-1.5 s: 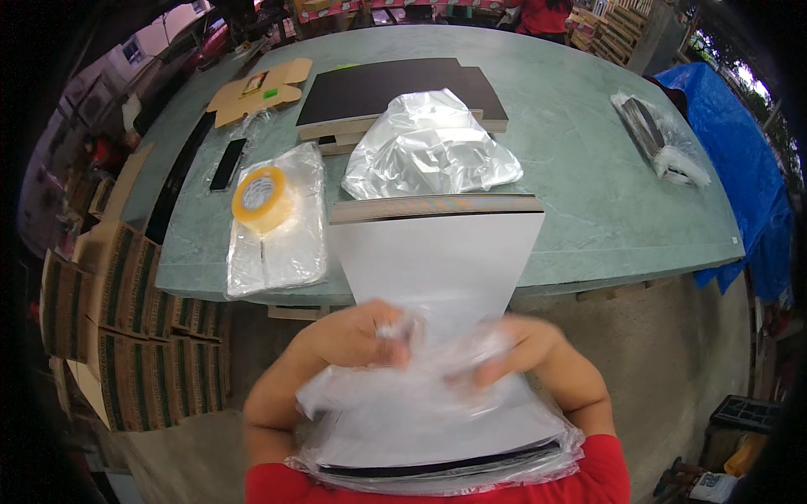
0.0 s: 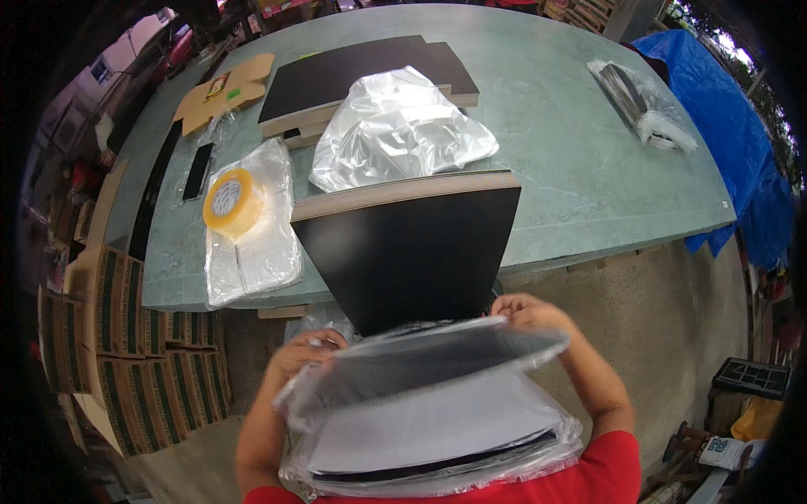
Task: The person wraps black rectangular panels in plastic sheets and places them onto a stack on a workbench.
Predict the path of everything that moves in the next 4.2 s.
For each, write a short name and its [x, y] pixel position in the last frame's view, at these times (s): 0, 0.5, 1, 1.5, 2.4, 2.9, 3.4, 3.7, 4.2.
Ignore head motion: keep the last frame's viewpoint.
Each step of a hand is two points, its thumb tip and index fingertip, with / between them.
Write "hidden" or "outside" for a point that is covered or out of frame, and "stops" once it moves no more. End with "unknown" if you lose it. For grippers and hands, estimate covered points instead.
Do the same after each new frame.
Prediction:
black panel with white back: [426, 362] [423, 412] stops
clear plastic sheet: [426, 355] [423, 420] stops
clear plastic sheet: [318, 325] [310, 370] [323, 354] [330, 354] [333, 359] [403, 316] [409, 314] [422, 311] [412, 315]
left hand: [325, 355]/[333, 343] [350, 426]/[360, 416] [398, 349]/[394, 343] [397, 348]/[393, 342] [416, 376]/[417, 367] [376, 268]/[377, 250] [381, 283]/[362, 262] [435, 318]/[429, 280] [215, 343]/[217, 338]
right hand: [510, 323]/[497, 318] [519, 371]/[493, 373] [484, 446]/[443, 434] outside [450, 380]/[451, 368] [427, 325]/[417, 297] [448, 312]/[455, 311] [452, 303]/[451, 296] [544, 256]/[533, 258]

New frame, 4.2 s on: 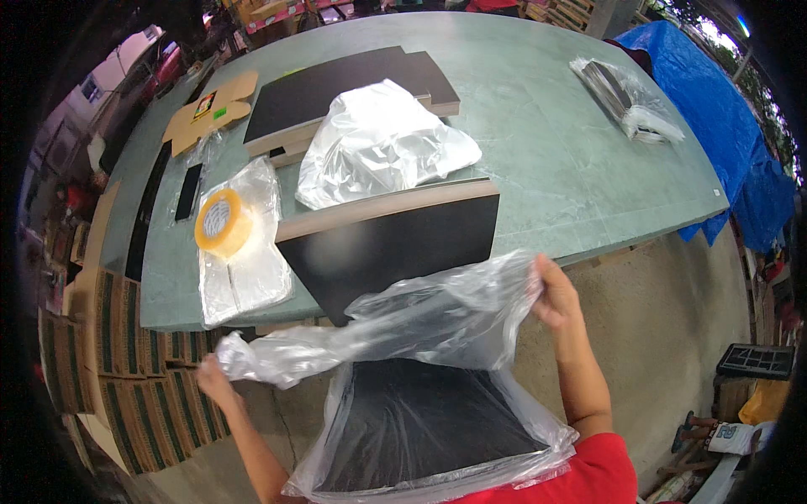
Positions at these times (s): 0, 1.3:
clear plastic sheet: [403, 325] [367, 342]
left hand: [215, 357]/[217, 352] [332, 332]/[327, 334]
right hand: [532, 262]/[521, 264] [434, 315]/[443, 324]

